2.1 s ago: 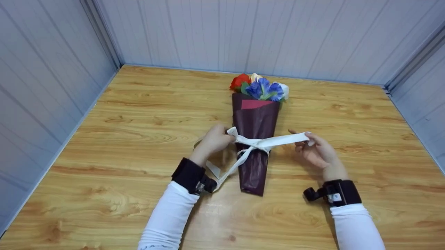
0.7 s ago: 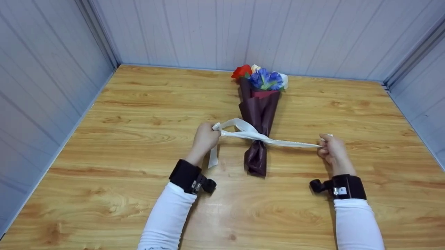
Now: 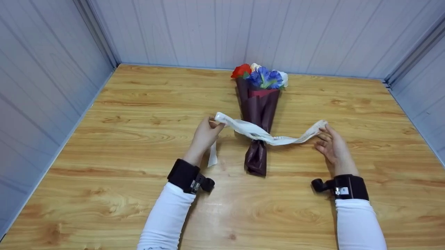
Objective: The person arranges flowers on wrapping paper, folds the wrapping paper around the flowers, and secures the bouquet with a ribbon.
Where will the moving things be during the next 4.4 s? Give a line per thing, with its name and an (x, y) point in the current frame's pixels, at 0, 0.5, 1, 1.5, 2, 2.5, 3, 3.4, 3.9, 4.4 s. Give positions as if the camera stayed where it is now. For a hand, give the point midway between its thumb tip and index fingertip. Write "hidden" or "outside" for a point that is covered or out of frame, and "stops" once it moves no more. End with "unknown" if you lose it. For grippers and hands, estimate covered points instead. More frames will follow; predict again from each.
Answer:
white printed ribbon: (259, 136) (258, 135) (259, 135) (260, 137) (260, 136) (255, 133) (254, 135) (250, 133) (254, 128) (252, 136)
left hand: (219, 121) (224, 127) (233, 130) (236, 141) (246, 124) (261, 127) (242, 118) (225, 111) (213, 111) (239, 133)
right hand: (319, 125) (310, 122) (296, 124) (276, 136) (287, 124) (257, 134) (260, 133) (273, 125) (314, 112) (261, 132)

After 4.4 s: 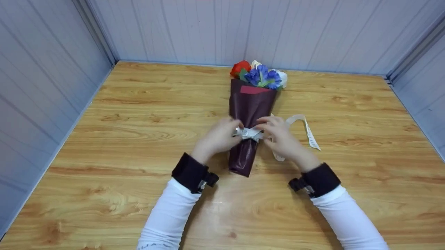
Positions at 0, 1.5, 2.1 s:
left hand: (237, 131) (197, 105) (164, 108)
right hand: (259, 131) (252, 139) (282, 148)

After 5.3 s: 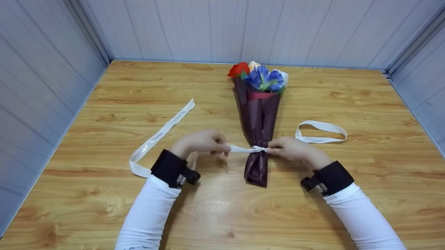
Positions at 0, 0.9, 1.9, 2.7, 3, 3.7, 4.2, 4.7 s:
white printed ribbon: (257, 149) (261, 148) (258, 143) (262, 143) (262, 143) (264, 142) stops
left hand: (230, 149) (257, 117) (259, 122) (261, 125) (265, 128) (261, 121) (264, 124) (260, 128)
right hand: (269, 152) (307, 116) (257, 128) (273, 112) (263, 121) (269, 119) (272, 123) (274, 125)

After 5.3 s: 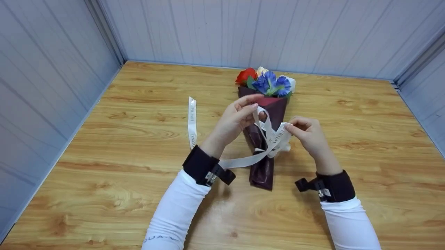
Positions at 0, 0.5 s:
left hand: (258, 101) (235, 76)

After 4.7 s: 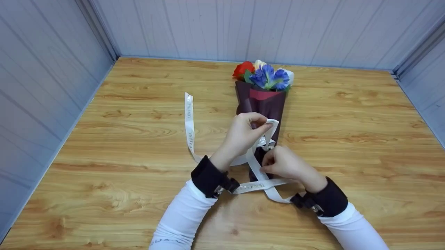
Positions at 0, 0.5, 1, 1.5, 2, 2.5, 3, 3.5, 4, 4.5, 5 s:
white printed ribbon: (262, 144) (262, 147) (262, 147) (262, 147) (265, 142) (269, 141) stops
left hand: (269, 124) (269, 123) (268, 124) (269, 124) (269, 125) (267, 123) (263, 121) (251, 118) (243, 116) stops
right hand: (261, 169) (272, 149) (271, 146) (268, 145) (267, 135) (270, 136) (274, 133) (283, 128) (293, 133) (292, 127) (299, 126)

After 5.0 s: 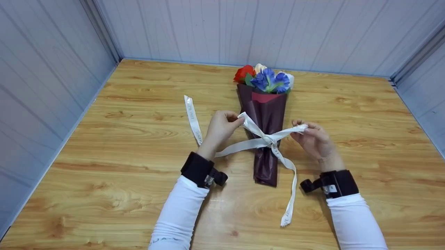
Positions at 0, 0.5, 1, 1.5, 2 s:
left hand: (241, 119) (238, 120) (234, 125) (230, 126) (227, 125)

